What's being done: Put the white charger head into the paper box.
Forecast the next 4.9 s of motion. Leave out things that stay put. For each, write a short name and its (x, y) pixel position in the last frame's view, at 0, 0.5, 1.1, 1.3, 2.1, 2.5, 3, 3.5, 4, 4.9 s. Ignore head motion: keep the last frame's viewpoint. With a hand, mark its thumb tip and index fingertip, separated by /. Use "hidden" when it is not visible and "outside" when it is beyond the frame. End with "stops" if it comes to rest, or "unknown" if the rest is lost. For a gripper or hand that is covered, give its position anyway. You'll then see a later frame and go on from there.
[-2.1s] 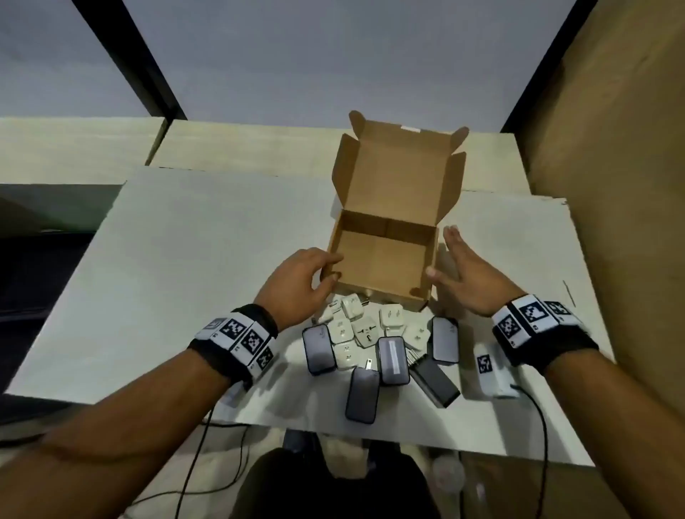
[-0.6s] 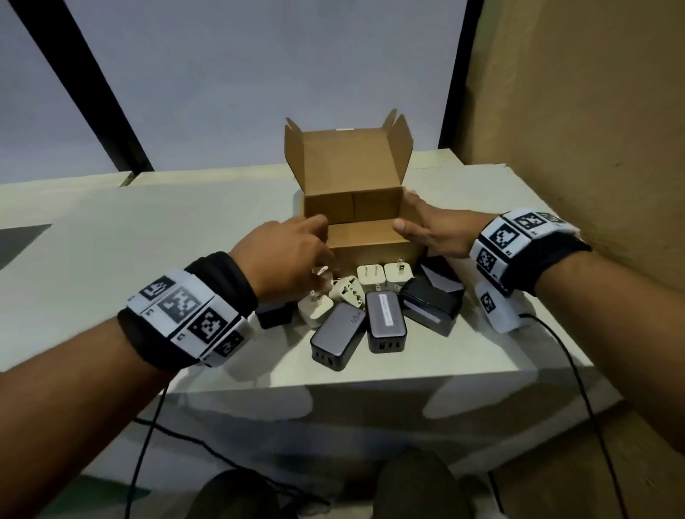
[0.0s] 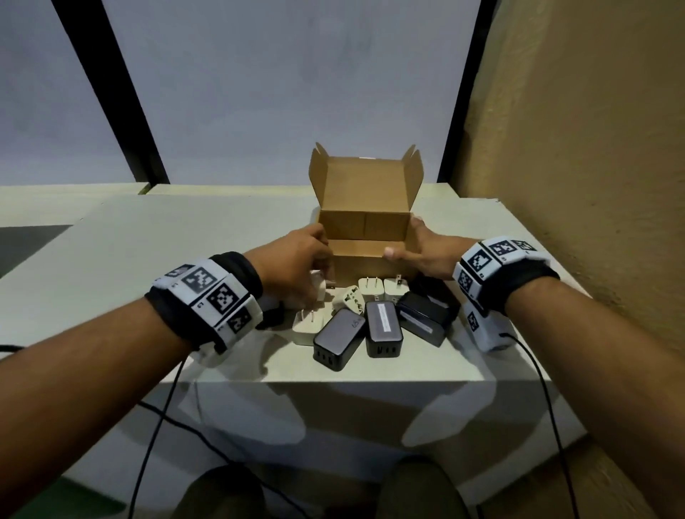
white charger head: (317, 286) (342, 214) (335, 240) (335, 242) (329, 240) stops
white charger head: (298, 293) (298, 293) (298, 293) (298, 293) (298, 293) (298, 293) (310, 287) (346, 221) (353, 242) (347, 240)
left hand: (320, 302)/(327, 280) (353, 225)/(350, 202) (336, 235)/(336, 226) (337, 244)/(344, 231) (341, 240)/(338, 232) (324, 272)/(323, 267) (306, 300)/(328, 278) (351, 231)/(358, 204) (365, 249)/(357, 232) (351, 222)/(349, 214)

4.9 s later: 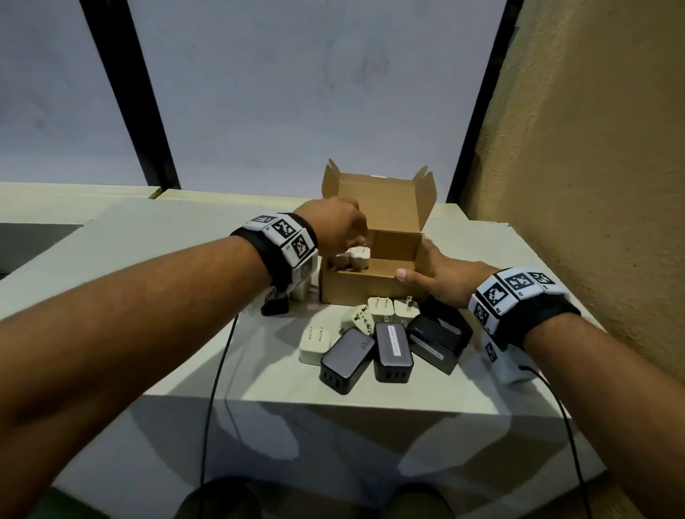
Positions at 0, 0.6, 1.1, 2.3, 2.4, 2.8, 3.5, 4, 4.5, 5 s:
white charger head: (301, 293) (313, 286) (326, 222) (380, 266) (382, 263) stops
white charger head: (358, 320) (358, 320) (358, 320) (358, 320) (358, 320) (358, 320) (358, 320) (358, 320) (356, 317) (368, 222)
left hand: (365, 240)/(363, 231) (310, 301)/(330, 245) (320, 231)/(346, 216) (376, 249)/(403, 241) (386, 261)/(396, 252) (373, 261)/(395, 258) (385, 255)/(397, 254) (376, 308)/(373, 301) (347, 329)/(373, 314) (384, 230)/(389, 211)
right hand: (390, 266)/(413, 239) (404, 271)/(426, 241) (397, 268)/(421, 238) stops

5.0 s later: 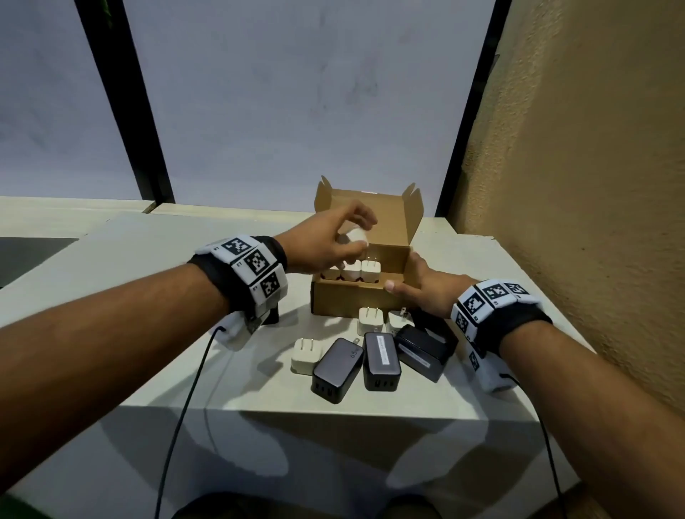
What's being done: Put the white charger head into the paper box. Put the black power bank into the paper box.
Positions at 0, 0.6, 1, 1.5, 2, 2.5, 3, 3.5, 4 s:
white charger head: (354, 237) (392, 248) (389, 258) (394, 276) (392, 271) stops
black power bank: (271, 315) (271, 315) (271, 315) (271, 315) (271, 315) (271, 315) (271, 315) (265, 302) (292, 255)
left hand: (369, 244)/(374, 226) (400, 258)/(402, 235) (393, 269)/(399, 244) (392, 273)/(397, 267) (394, 273)/(395, 272) (383, 258)/(390, 255) (275, 304)/(279, 268) (278, 323)/(284, 273) (297, 285)/(300, 236)

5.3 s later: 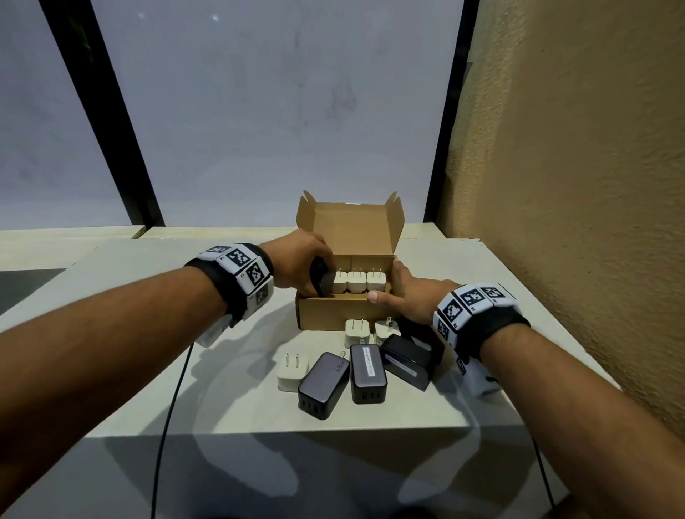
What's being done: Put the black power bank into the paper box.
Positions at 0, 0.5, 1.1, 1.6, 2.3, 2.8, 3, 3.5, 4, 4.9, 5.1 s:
black power bank: (322, 276) (320, 286) (318, 287) (315, 289) (310, 292) stops
black power bank: (323, 384) (323, 384) (323, 384) (323, 384) (332, 377) (337, 310) (338, 281) (336, 260) (336, 265) (334, 285) (334, 287)
left hand: (319, 296)/(333, 269) (315, 293)/(330, 290) (320, 294)/(328, 288) (341, 362)/(365, 310) (336, 404)/(362, 327) (337, 344)/(353, 287) (339, 311)/(345, 259) (346, 285)/(341, 234) (346, 288)/(346, 241) (335, 296)/(347, 290) (332, 291)/(346, 293)

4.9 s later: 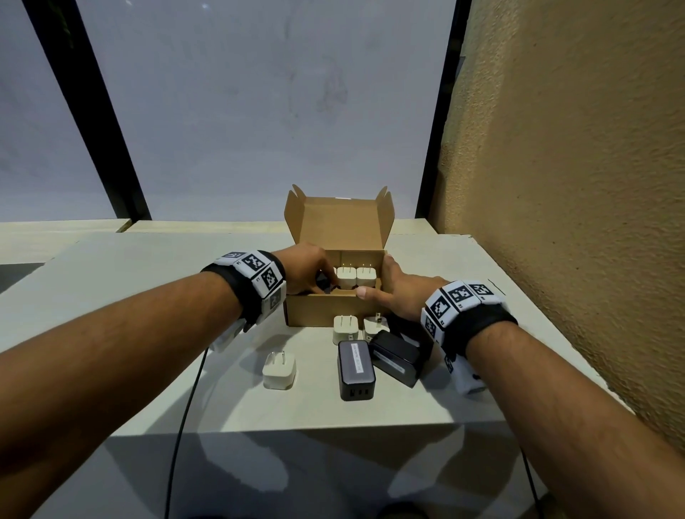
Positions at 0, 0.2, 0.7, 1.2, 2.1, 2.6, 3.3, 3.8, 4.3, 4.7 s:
black power bank with white label: (355, 369) (355, 369) (355, 369) (358, 370) (344, 304) (333, 250) (341, 268) (343, 279) (341, 285) (340, 285)
left hand: (324, 291)/(336, 286) (321, 286)/(336, 288) (321, 287)/(335, 287) (377, 380)/(377, 322) (339, 341)/(336, 285) (335, 281)/(336, 227) (347, 293)/(350, 247) (338, 288)/(350, 266) (332, 287)/(350, 280) (347, 284)/(354, 271)

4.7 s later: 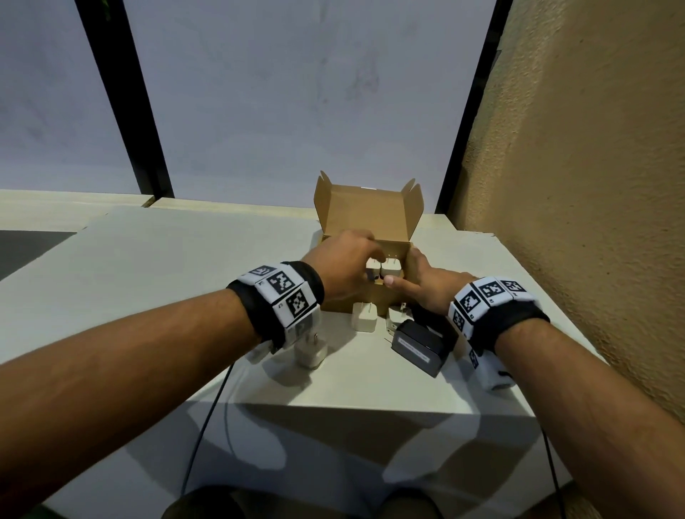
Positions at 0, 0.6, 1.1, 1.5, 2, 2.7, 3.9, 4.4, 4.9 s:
black power bank with white label: (420, 347) (420, 348) (407, 343) (391, 245) (380, 265) (383, 272) stops
black power bank: (437, 326) (437, 326) (437, 326) (437, 326) (437, 326) (437, 326) (441, 333) (386, 356) (382, 353)
left hand: (376, 272)/(382, 259) (433, 362)/(413, 341) (421, 371)/(411, 320) (400, 273)/(398, 216) (383, 283)/(394, 256) (385, 275)/(399, 276) (414, 357)/(458, 331) (373, 385)/(406, 335) (385, 383)/(400, 324)

